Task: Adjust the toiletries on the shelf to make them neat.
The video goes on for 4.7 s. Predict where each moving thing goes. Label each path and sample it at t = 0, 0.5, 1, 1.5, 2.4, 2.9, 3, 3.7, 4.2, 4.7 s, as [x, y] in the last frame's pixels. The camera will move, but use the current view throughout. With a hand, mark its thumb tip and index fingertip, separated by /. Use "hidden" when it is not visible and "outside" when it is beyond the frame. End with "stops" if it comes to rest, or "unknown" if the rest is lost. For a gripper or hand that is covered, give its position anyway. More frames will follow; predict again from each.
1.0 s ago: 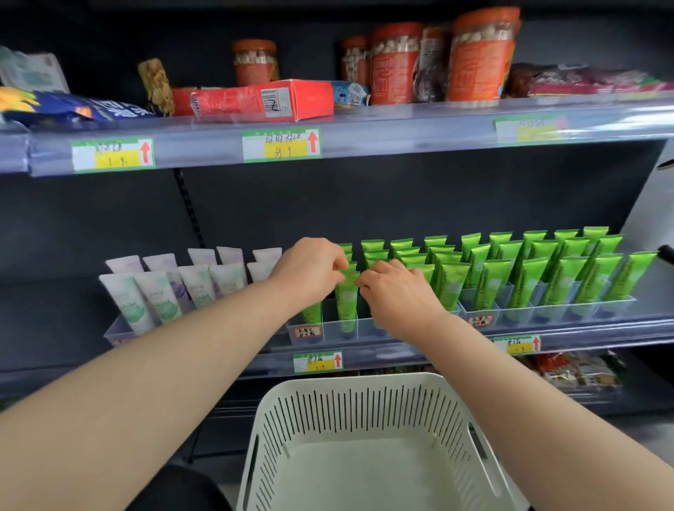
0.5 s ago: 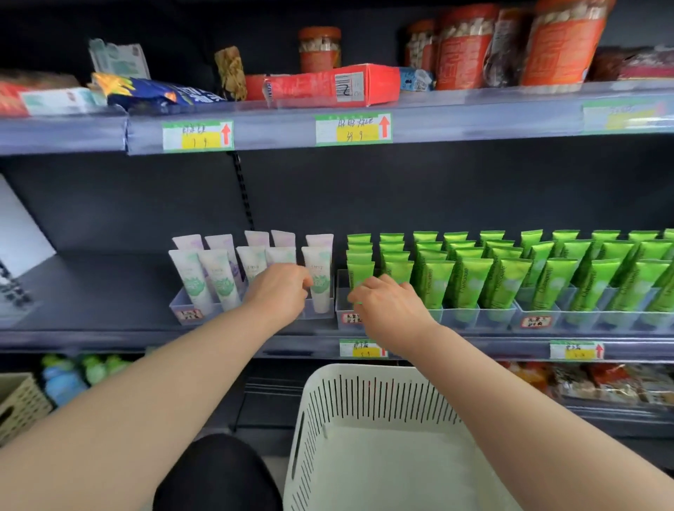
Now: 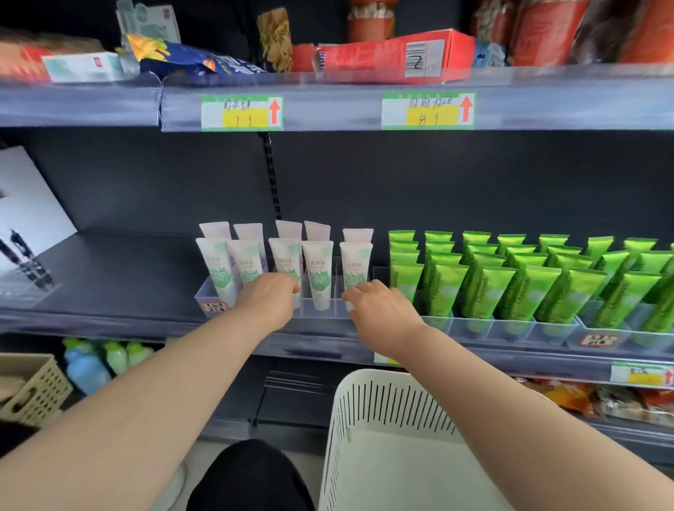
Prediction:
white tube with green print: [286, 263] [286, 263] [286, 263] [288, 281] [289, 288] [288, 279] [288, 280] [280, 290] stops
white tube with green print: [247, 263] [247, 263] [247, 263] [247, 263] [247, 263] [247, 263] [247, 263] [243, 279] stops
white tube with green print: [318, 273] [318, 273] [318, 273] [318, 273] [318, 273] [316, 289] [315, 290] [310, 291] [310, 297] [311, 300]
white tube with green print: [355, 268] [355, 268] [355, 268] [353, 279] [350, 289] [347, 273] stops
left hand: [282, 300]/[296, 285] [279, 305]/[295, 290] [271, 309]/[293, 297] [289, 266]/[304, 267] [311, 249]/[310, 264] [288, 242]/[295, 235] [276, 246]/[285, 248] [267, 250]/[276, 243] [233, 240]/[249, 240] [232, 245]/[248, 244]
right hand: [358, 309]/[345, 293] [347, 318]/[340, 301] [348, 326]/[340, 314] [357, 299]/[341, 290] [370, 272]/[355, 256] [329, 264]/[318, 246] [334, 268]/[317, 254] [327, 271]/[312, 254] [294, 263]/[284, 243] [286, 269]/[277, 250]

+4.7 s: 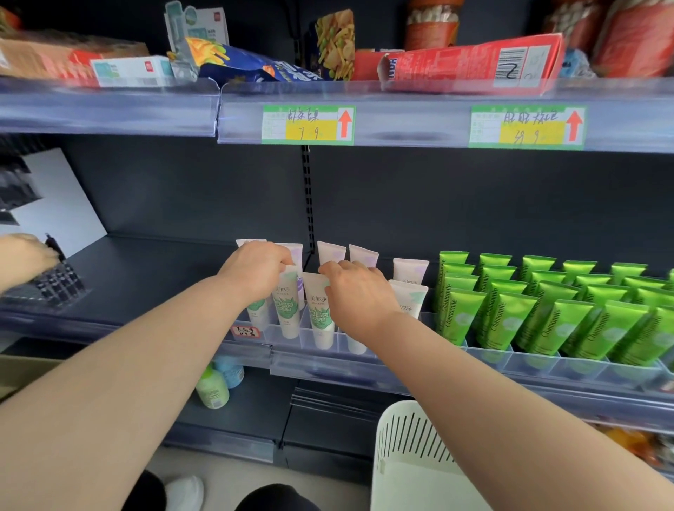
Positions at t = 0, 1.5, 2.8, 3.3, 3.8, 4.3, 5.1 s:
pale pink tube with purple print: [363, 256] [363, 256] [368, 271] [370, 271] hidden hidden hidden
left hand: [273, 260]/[288, 259] [247, 257]/[262, 257] [360, 240]/[368, 245] [359, 241]/[369, 245] [303, 240]/[311, 232] [295, 242]/[303, 242] [246, 241]/[262, 238]
right hand: [332, 291]/[322, 269] [322, 282]/[315, 257] [422, 254]/[406, 245] [422, 260]/[405, 247] [359, 250]/[344, 240] [347, 250]/[337, 247] [333, 247]/[320, 236]

